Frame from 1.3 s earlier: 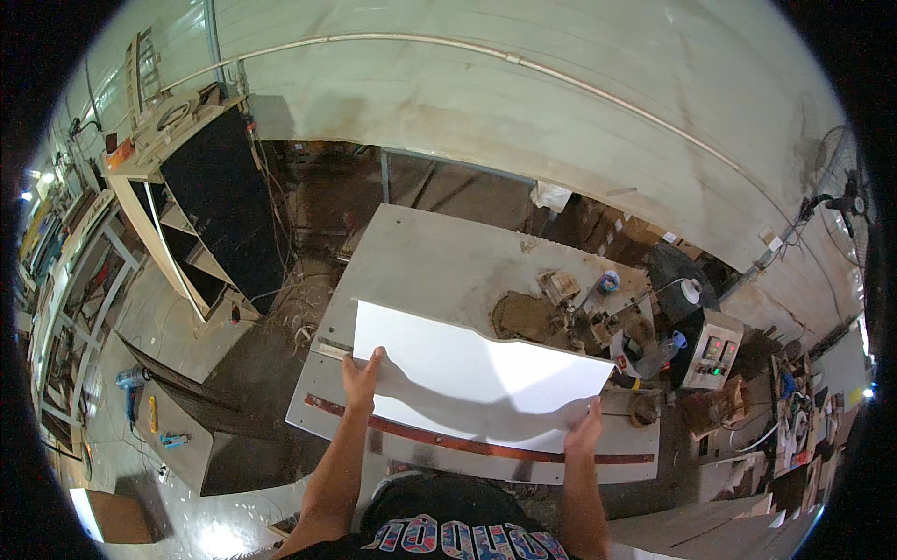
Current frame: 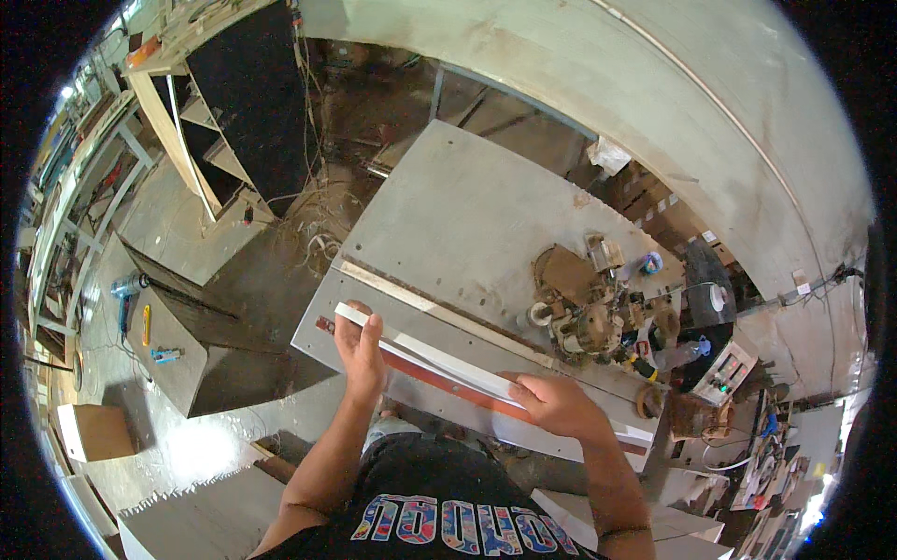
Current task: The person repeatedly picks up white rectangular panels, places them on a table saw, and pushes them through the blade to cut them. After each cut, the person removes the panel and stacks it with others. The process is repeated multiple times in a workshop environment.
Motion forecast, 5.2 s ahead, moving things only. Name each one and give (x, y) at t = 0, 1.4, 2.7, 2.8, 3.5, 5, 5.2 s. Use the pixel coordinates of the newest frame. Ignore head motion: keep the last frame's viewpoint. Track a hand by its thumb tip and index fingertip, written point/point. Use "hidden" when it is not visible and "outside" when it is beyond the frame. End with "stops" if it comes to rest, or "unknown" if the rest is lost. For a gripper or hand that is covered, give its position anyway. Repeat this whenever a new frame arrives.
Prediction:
white notched panel with banded edge: (448, 367) (497, 391) (505, 385) (507, 383) (515, 389) (501, 389) (503, 385)
left hand: (374, 315)/(366, 313) (366, 321)/(362, 322) (364, 307)/(362, 299) (364, 304)/(363, 292) (361, 306)/(356, 293) (338, 306)/(357, 315) (332, 304)/(355, 306)
right hand: (514, 391)/(505, 379) (439, 358)/(486, 304) (446, 355)/(487, 309) (450, 353)/(490, 307) (488, 373)/(513, 333) (650, 397)/(648, 388) (678, 425)/(668, 400)

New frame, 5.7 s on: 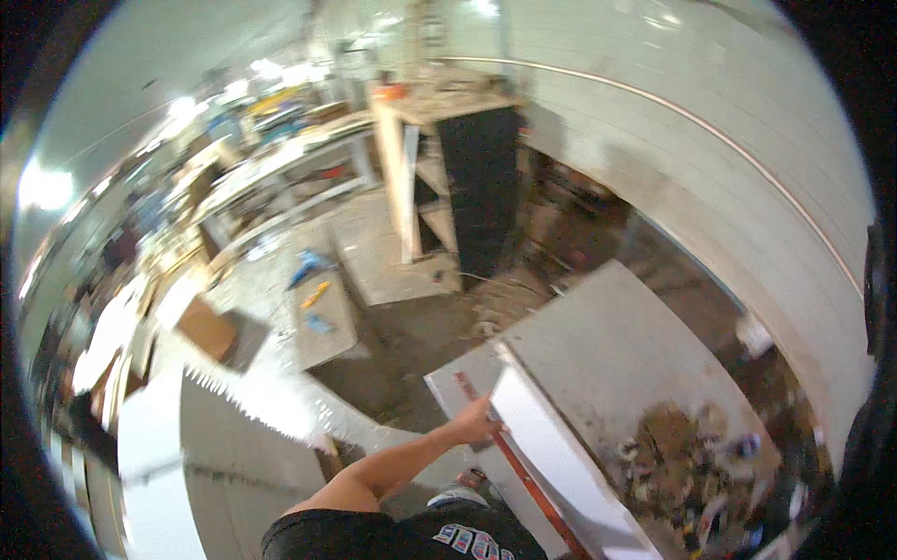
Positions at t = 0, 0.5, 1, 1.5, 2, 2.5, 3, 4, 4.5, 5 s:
white notched panel with banded edge: (568, 469) (482, 465) (305, 518) (144, 549) outside (126, 525) (137, 520) hidden hidden hidden
left hand: (506, 428)/(498, 404) (413, 482)/(399, 464) (228, 556)/(207, 546) (136, 557)/(139, 536) unknown
right hand: (639, 507)/(641, 502) (574, 431)/(581, 420) (507, 445)/(518, 425) (201, 539)/(181, 482) (154, 553)/(152, 551) (183, 526)/(167, 532) (191, 479)/(172, 488) outside unknown

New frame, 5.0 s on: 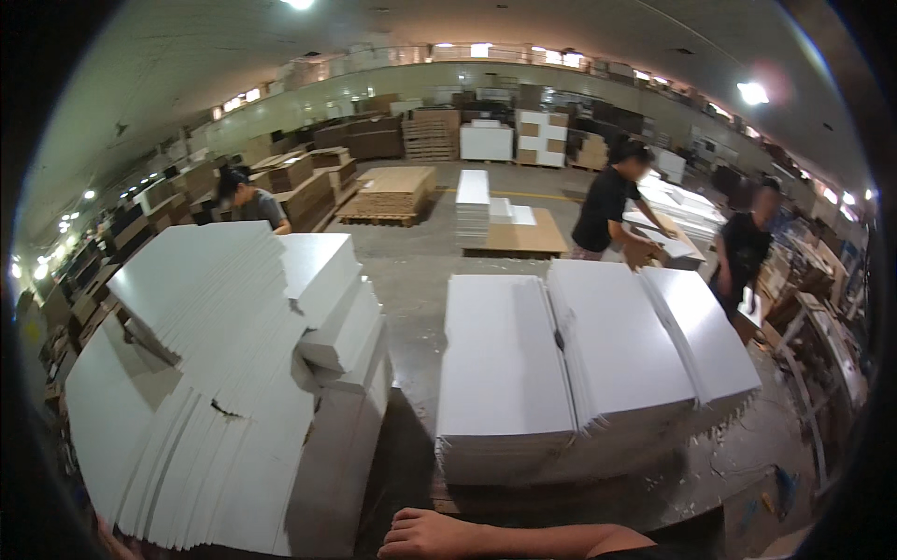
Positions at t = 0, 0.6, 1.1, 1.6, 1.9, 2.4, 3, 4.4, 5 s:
white notched panel: (124, 429) (133, 442) (157, 454) (195, 483) (256, 521) outside outside outside outside
right hand: outside (457, 557)/(434, 554) (469, 558)/(445, 553) (437, 543)/(416, 543) (422, 477)/(422, 492) (444, 455)/(435, 473) (399, 466)/(394, 457) outside outside

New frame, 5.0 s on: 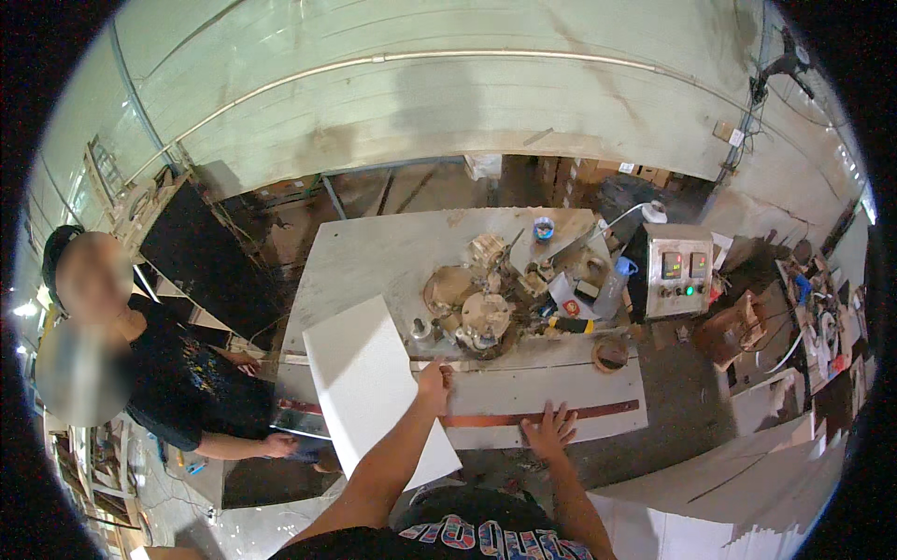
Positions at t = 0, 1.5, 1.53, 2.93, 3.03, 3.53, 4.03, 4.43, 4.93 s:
yellow and black utility knife: (570, 323) (570, 323) (570, 323) (469, 384) (462, 376) (457, 374) (466, 366) stops
left hand: (441, 359)/(444, 365) (378, 458)/(362, 455) (373, 462)/(350, 459) (340, 407)/(327, 399) (399, 398)/(390, 382) (452, 405)/(451, 372) (461, 405)/(460, 373) stops
right hand: (523, 427)/(551, 403) (562, 335)/(561, 314) (564, 334)/(561, 315) (474, 398)/(473, 376) (464, 387)/(463, 365) (456, 378)/(460, 363) (460, 371)/(467, 359) (464, 374)/(473, 364) (467, 377)/(472, 358)

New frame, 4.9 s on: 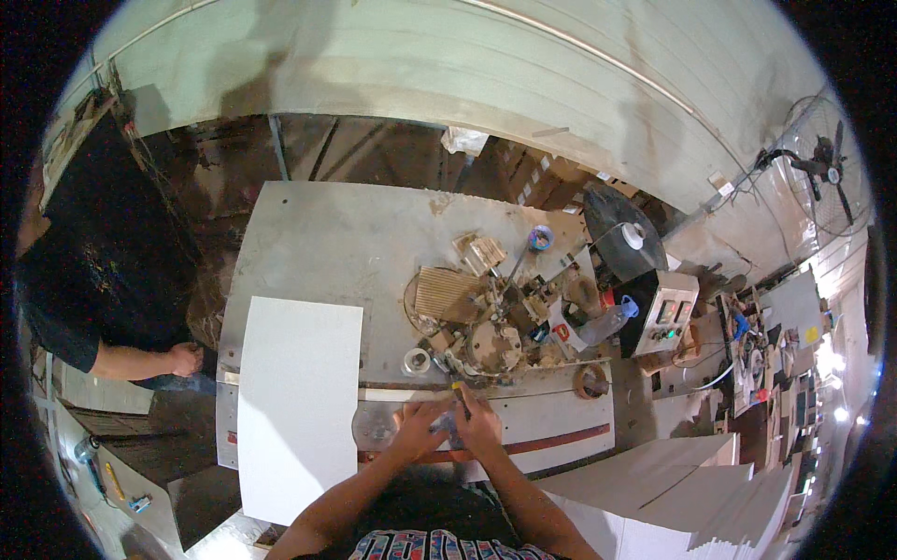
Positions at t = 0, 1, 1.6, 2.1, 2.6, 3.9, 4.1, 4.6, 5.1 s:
yellow and black utility knife: (460, 396) (450, 389) (453, 389) (449, 388) (448, 388) (522, 397) (523, 397) (545, 398) (538, 388)
left hand: (450, 435)/(451, 402) (441, 435)/(437, 392) (438, 434)/(441, 395) (436, 434)/(434, 393) (428, 435)/(435, 393) (435, 437)/(446, 425) stops
right hand: (459, 408)/(463, 386) (443, 392)/(456, 383) (446, 396)/(458, 382) (442, 396)/(455, 381) (443, 393)/(456, 376) (524, 395)/(518, 400) (527, 397)/(522, 402) (539, 404)/(548, 386) (535, 404)/(542, 391)

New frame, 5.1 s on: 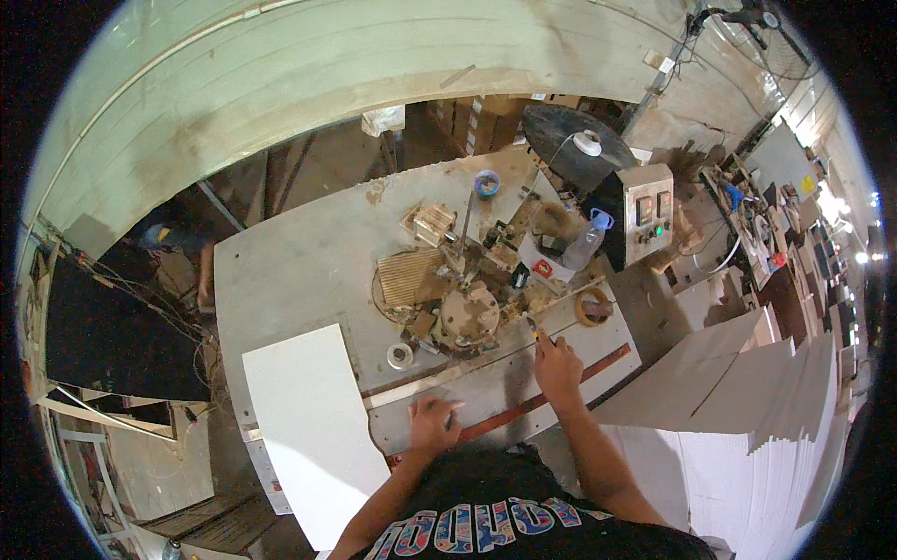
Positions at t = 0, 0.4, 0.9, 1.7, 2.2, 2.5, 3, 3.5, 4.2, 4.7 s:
white notched panel: (311, 428) (311, 428) (311, 428) (311, 428) (311, 428) (311, 428) (311, 428) (311, 428) (318, 429) (342, 418)
yellow and black utility knife: (537, 335) (534, 374) (512, 397) (492, 406) (494, 409) (494, 411) (518, 388) (551, 282) (554, 295) (554, 295)
left hand: (454, 418)/(460, 405) (454, 419)/(460, 405) (455, 420)/(461, 405) (394, 376)/(400, 372) (380, 378)/(396, 368) (407, 383)/(424, 381) (430, 403)/(440, 396) (421, 474)/(427, 464) (348, 534)/(330, 531) (359, 520)/(355, 520)
right hand: (539, 351)/(542, 336) (542, 365)/(532, 366) (517, 385)/(506, 395) (496, 394)/(495, 410) (498, 398)/(498, 414) (497, 401)/(497, 416) (524, 384)/(519, 392) (546, 297)/(560, 281) (535, 396)/(543, 377) (458, 491)/(459, 478)

